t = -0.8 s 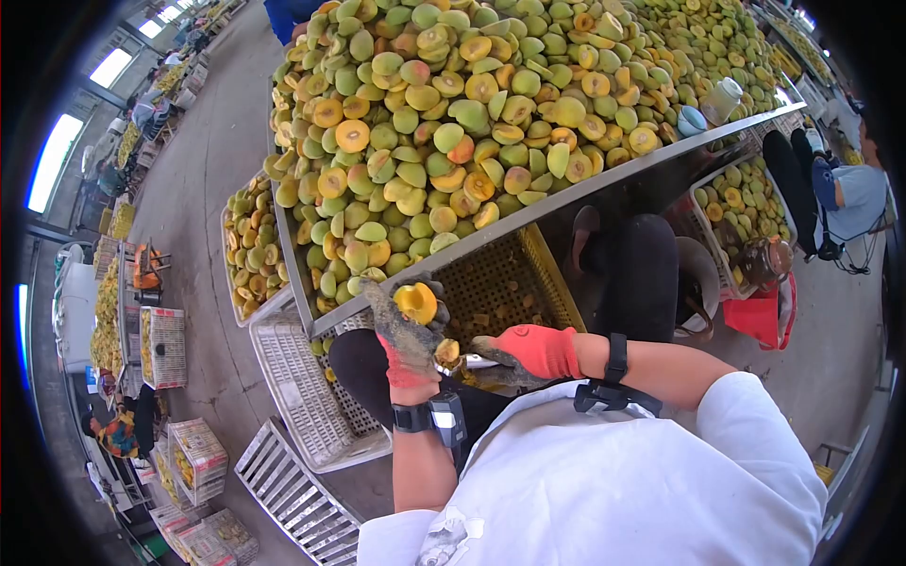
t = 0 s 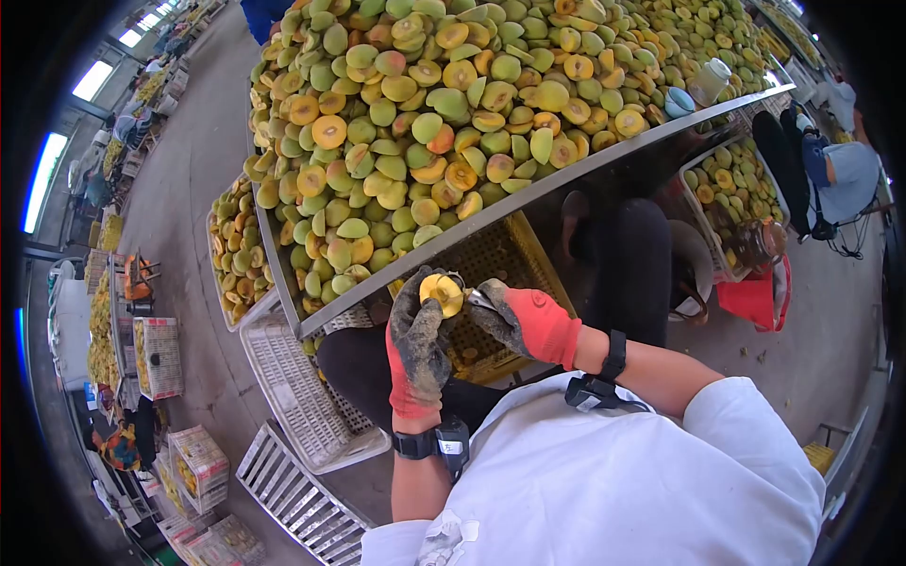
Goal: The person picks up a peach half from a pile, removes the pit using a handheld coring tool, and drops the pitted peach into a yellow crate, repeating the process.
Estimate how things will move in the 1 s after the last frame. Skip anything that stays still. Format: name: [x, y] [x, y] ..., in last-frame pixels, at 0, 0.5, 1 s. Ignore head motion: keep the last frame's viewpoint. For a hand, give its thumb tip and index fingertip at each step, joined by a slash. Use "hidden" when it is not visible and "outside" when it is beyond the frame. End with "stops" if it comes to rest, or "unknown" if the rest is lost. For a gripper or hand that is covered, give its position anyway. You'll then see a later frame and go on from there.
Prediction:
yellow peach half: [442, 294] [434, 311] [442, 314]
left hand: [434, 304]/[431, 275] [429, 317]/[426, 294] [435, 317]/[431, 296]
right hand: [488, 294]/[483, 299] [502, 272]/[481, 284] [504, 320]/[493, 306]

